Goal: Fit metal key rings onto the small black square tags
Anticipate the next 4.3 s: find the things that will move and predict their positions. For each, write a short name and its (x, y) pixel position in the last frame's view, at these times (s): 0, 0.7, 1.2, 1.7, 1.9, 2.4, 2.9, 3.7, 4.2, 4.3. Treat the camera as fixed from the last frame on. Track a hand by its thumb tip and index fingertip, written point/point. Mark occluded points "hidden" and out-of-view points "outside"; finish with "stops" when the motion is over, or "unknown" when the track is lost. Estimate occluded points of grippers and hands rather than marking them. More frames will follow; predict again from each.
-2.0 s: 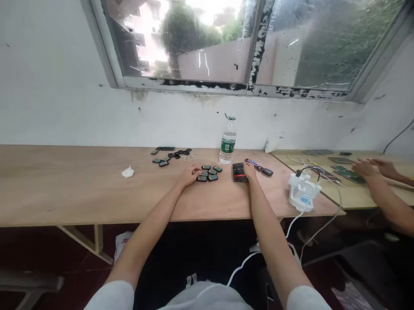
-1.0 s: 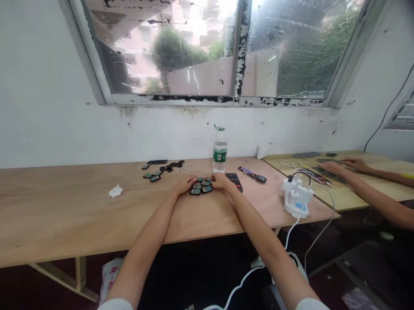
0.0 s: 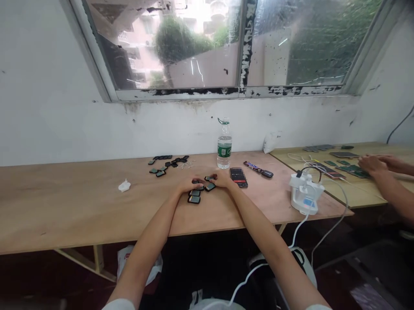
small black square tag: (210, 186) (206, 194) stops
left hand: (204, 186)/(206, 183) (204, 178)/(206, 179) (205, 181)/(209, 182) (206, 181)/(211, 182) (205, 180)/(211, 181) (207, 183)/(210, 182) (196, 173)/(200, 172) (188, 187)/(187, 185) (193, 183)/(191, 185) (191, 181)/(192, 181)
right hand: (211, 181)/(208, 179) (212, 182)/(208, 180) (213, 183)/(207, 181) (213, 182)/(207, 181) (212, 182)/(208, 181) (213, 182)/(206, 181) (213, 182)/(209, 179) (199, 182)/(192, 183) (202, 181)/(196, 180) (204, 180)/(198, 177)

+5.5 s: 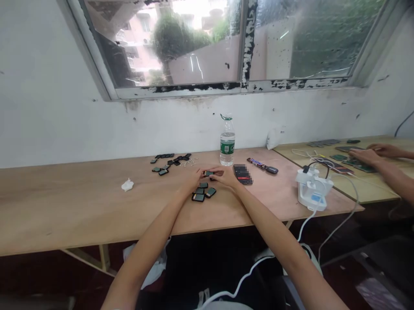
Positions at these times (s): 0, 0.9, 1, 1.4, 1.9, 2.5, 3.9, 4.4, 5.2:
small black square tag: (203, 184) (203, 184) (203, 184) (203, 184) (203, 184) (202, 184) (206, 175) (208, 173) (216, 167)
left hand: (201, 178)/(209, 172) (198, 170)/(200, 171) (195, 170)/(198, 172) (191, 179)/(192, 180) (194, 180)/(195, 182) (196, 185)/(196, 183) (201, 175)/(206, 177) (200, 175)/(206, 175) (199, 173)/(202, 172)
right hand: (209, 176)/(207, 172) (213, 177)/(213, 176) (216, 179)/(216, 178) (218, 184)/(217, 181) (208, 182)/(205, 185) (205, 186)/(203, 184) (206, 178)/(205, 175) (207, 176)/(206, 174) (216, 169)/(215, 167)

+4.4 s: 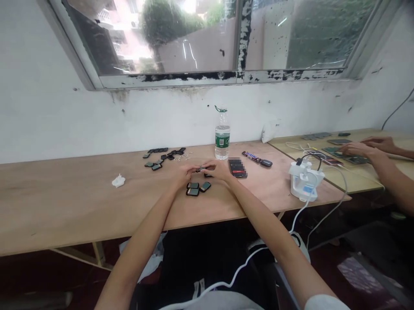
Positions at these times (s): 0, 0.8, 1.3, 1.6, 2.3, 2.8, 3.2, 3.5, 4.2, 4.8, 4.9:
small black square tag: (202, 167) (210, 161) (212, 166) (209, 166) stops
small black square tag: (205, 186) (205, 186) (205, 186) (205, 186) (205, 186) (204, 185) (205, 184) (204, 178) (203, 172) stops
left hand: (194, 169)/(200, 169) (193, 167)/(196, 166) (185, 170)/(188, 169) (187, 173)/(190, 172) (188, 181)/(190, 174) (197, 179)/(198, 177) (191, 177)/(191, 177) (191, 176)/(191, 172) (197, 175)/(204, 171) stops
right hand: (201, 170)/(200, 168) (210, 162)/(210, 161) (217, 167)/(211, 164) (216, 168)/(208, 165) (208, 190)/(202, 187) (207, 191)/(203, 186) (208, 188)/(204, 185) (205, 181)/(203, 178) (204, 174)/(201, 172) stops

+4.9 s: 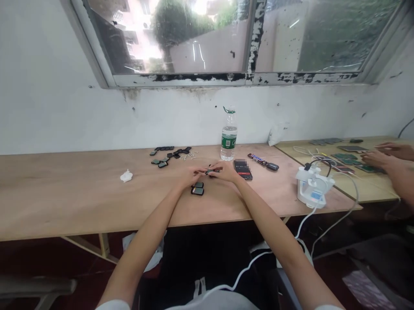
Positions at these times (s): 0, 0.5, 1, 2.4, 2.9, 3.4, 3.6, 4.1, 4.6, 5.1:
small black square tag: (210, 173) (212, 181) stops
small black square tag: (199, 184) (199, 184) (199, 184) (205, 170) (205, 169) (206, 169) (206, 170) (207, 180) (211, 185) (211, 185)
left hand: (205, 173)/(208, 171) (188, 169)/(192, 168) (192, 171)/(195, 171) (199, 172)/(204, 171) (195, 172)/(205, 169) (201, 170)/(205, 171) (194, 164)/(198, 163) (193, 169)/(197, 169) (193, 173)/(196, 171) (195, 179)/(195, 172)
right hand: (208, 173)/(207, 171) (211, 183)/(212, 180) (206, 179)/(205, 180) (205, 174)/(202, 169) (205, 172)/(205, 168) (205, 173)/(205, 169) (206, 173)/(206, 170) (207, 181)/(207, 178) (214, 191)/(213, 184) (213, 190)/(214, 184)

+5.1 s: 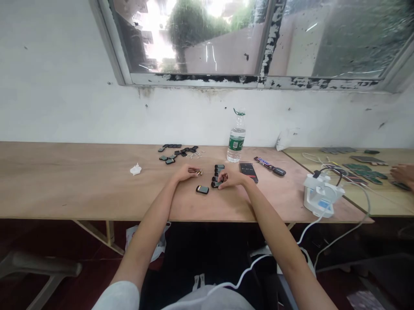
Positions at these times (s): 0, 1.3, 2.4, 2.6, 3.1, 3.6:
small black square tag: (202, 189) (212, 171) (213, 170) (213, 170) (219, 165) (220, 167)
left hand: (200, 178)/(201, 171) (207, 173)/(213, 169) (206, 169)/(213, 170) (208, 170)/(212, 170) (206, 164)/(208, 164) (205, 180)/(206, 178)
right hand: (218, 190)/(219, 184) (212, 173)/(211, 170) (212, 172)/(212, 169) (213, 172)/(212, 169) (218, 165)/(219, 164) (229, 170)/(231, 171)

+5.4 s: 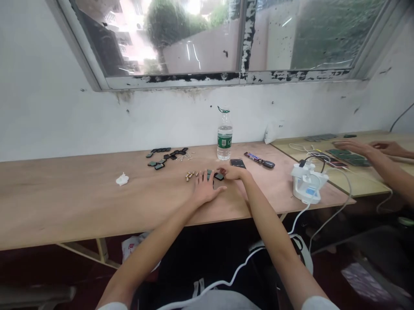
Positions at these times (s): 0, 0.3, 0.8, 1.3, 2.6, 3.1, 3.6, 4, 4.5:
bunch of metal key rings: (191, 176) (191, 176) (191, 176) (191, 176) (191, 176) (190, 178) (218, 169) stops
left hand: (226, 188)/(214, 171) (226, 188)/(217, 171) (213, 203)/(215, 183) (199, 201)/(202, 185) (167, 194)/(172, 185) (189, 199)/(175, 181) (184, 194)/(171, 180) (179, 193)/(167, 180) (189, 189)/(185, 180)
right hand: (226, 178)/(216, 171) (220, 180)/(216, 176) (217, 178)/(212, 177) (216, 185)/(210, 180) (189, 198)/(188, 191) (185, 179)/(181, 177) (216, 169)/(212, 169) (209, 181)/(201, 178) (193, 213)/(188, 195)

